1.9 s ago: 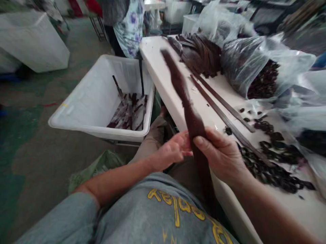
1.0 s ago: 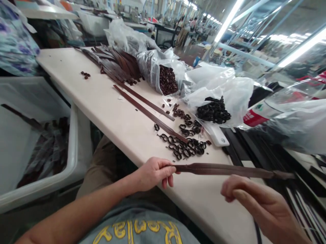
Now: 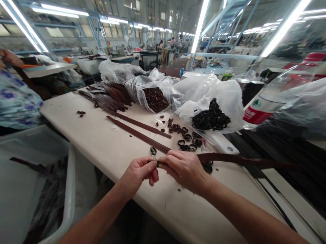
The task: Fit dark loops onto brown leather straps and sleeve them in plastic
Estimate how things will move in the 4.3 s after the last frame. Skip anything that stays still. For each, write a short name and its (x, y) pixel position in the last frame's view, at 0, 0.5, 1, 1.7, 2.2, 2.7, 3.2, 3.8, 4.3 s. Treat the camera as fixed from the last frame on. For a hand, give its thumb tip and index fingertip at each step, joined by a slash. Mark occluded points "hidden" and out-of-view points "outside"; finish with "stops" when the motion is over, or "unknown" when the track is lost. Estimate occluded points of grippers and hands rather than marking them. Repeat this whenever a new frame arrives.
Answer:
brown leather strap: (224, 158) (231, 163) (241, 157) (252, 156) (238, 181) (247, 193) (252, 194) (251, 198) (249, 197)
small dark loop: hidden hidden hidden (167, 125) (159, 146) (159, 146) (160, 149) (163, 150) (166, 149)
left hand: (159, 163)/(158, 170) (164, 158)/(163, 166) (126, 207)/(141, 197) (169, 128)/(169, 126) (160, 149)/(158, 142) (160, 148)/(155, 143) (160, 151)/(155, 145) (164, 152)/(158, 146) (168, 152)/(163, 146)
right hand: (160, 166)/(161, 165) (165, 164)/(165, 165) (193, 135)/(193, 136) (194, 134)/(193, 135) (171, 157)/(174, 160) (171, 158)/(174, 162) (172, 156)/(173, 161) stops

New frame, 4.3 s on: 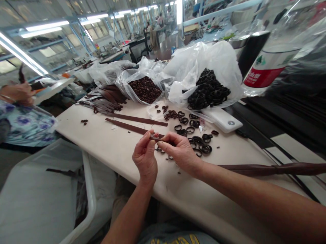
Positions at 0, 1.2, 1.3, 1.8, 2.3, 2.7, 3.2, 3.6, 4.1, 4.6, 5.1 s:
brown leather strap: (239, 169) (229, 175) (228, 174) (222, 172) (208, 170) (208, 165) (221, 142) (218, 135) (224, 136) (213, 128) (197, 119)
small dark loop: (152, 137) (140, 154) (149, 157) (139, 157) (150, 160) (147, 150) hidden hidden hidden hidden hidden
clear plastic sleeve: hidden (148, 113) (148, 113) (148, 113) (148, 113) (148, 113) (148, 113) (148, 113) (167, 112) (130, 105) (91, 133)
left hand: (154, 140)/(149, 135) (141, 156)/(140, 150) (148, 159)/(147, 152) (136, 158)/(136, 151) (151, 163)/(152, 155) (142, 153)/(146, 147) (180, 169)/(180, 172) (179, 135)/(171, 138) (176, 128)/(177, 128) (114, 115)/(113, 116) (58, 137)/(54, 133)
right hand: (157, 141)/(164, 146) (152, 160)/(158, 163) (151, 160)/(155, 163) (152, 162)/(159, 164) (152, 164)/(148, 161) (155, 159)/(159, 162) (195, 94)/(196, 97) (183, 116)/(184, 122) (192, 111)/(194, 118) (186, 116)/(189, 122) (186, 120)/(188, 122)

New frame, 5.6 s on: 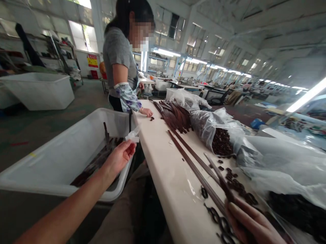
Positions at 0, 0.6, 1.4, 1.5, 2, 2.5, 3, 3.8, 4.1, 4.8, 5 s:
brown leather strap: (242, 237) (160, 239) outside outside (152, 234) outside outside outside outside outside outside
clear plastic sleeve: (133, 136) (132, 175) (116, 184) (115, 183) (108, 186) (94, 191) (103, 187) (106, 190) (113, 192) (114, 187) (118, 184)
left hand: (131, 140)/(131, 140) (136, 199)/(139, 200) (132, 220)/(136, 222) (131, 220)/(137, 221) (126, 194)/(124, 198) (119, 182)/(118, 188) (121, 184)/(119, 189) (122, 187)/(121, 192) (131, 199)/(132, 201) (125, 196)/(131, 196) (126, 196)/(133, 195)

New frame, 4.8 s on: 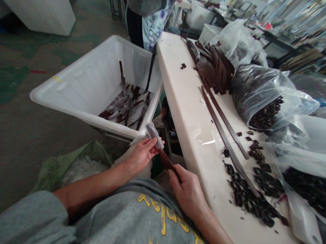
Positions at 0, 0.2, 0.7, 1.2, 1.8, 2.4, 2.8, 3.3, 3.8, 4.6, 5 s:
brown leather strap: (191, 200) (186, 201) (184, 203) (185, 188) (186, 180) (184, 171) (186, 167) (185, 171) (184, 170) (177, 168) (137, 91)
clear plastic sleeve: (149, 129) (152, 128) (154, 126) (148, 112) (158, 111) (166, 109) (159, 117) (165, 125) (169, 135) (164, 127) (136, 86)
left hand: (157, 139)/(160, 140) (157, 139)/(161, 140) (157, 138)/(164, 140) (167, 145)/(169, 147) (163, 133)/(170, 133) (170, 131)/(174, 133) (170, 129)/(174, 129) (162, 119)/(168, 119) (165, 120)/(170, 121) (160, 118)/(165, 114) (140, 80)/(141, 79)
right hand: (169, 170)/(169, 179) (168, 173)/(169, 181) (166, 173)/(163, 180) (168, 155)/(167, 162) (168, 151)/(167, 160) (173, 144)/(169, 152) (171, 146)/(169, 154) (171, 147)/(170, 156) (171, 144)/(169, 153) (166, 139)/(161, 146) (166, 142)/(164, 141)

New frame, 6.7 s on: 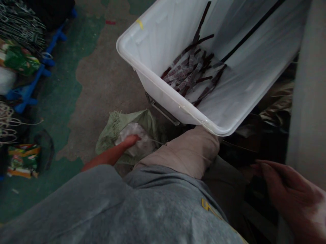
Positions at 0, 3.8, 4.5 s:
bunch of clear plastic sleeves: (135, 138) outside outside
left hand: (140, 142)/(140, 140) outside outside
right hand: (262, 166)/(257, 161) outside outside

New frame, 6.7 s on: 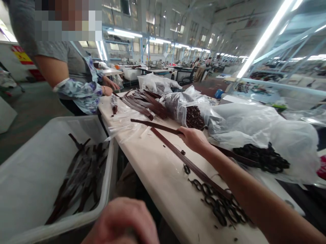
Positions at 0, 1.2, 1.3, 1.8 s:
brown leather strap: (204, 140) outside outside outside
left hand: (149, 224)/(161, 207) (189, 227)/(187, 223) (188, 222)/(186, 216) (198, 214)/(192, 211)
right hand: (179, 135)/(178, 134) (190, 233)/(187, 220) (193, 228)/(189, 219) (199, 220)/(194, 213)

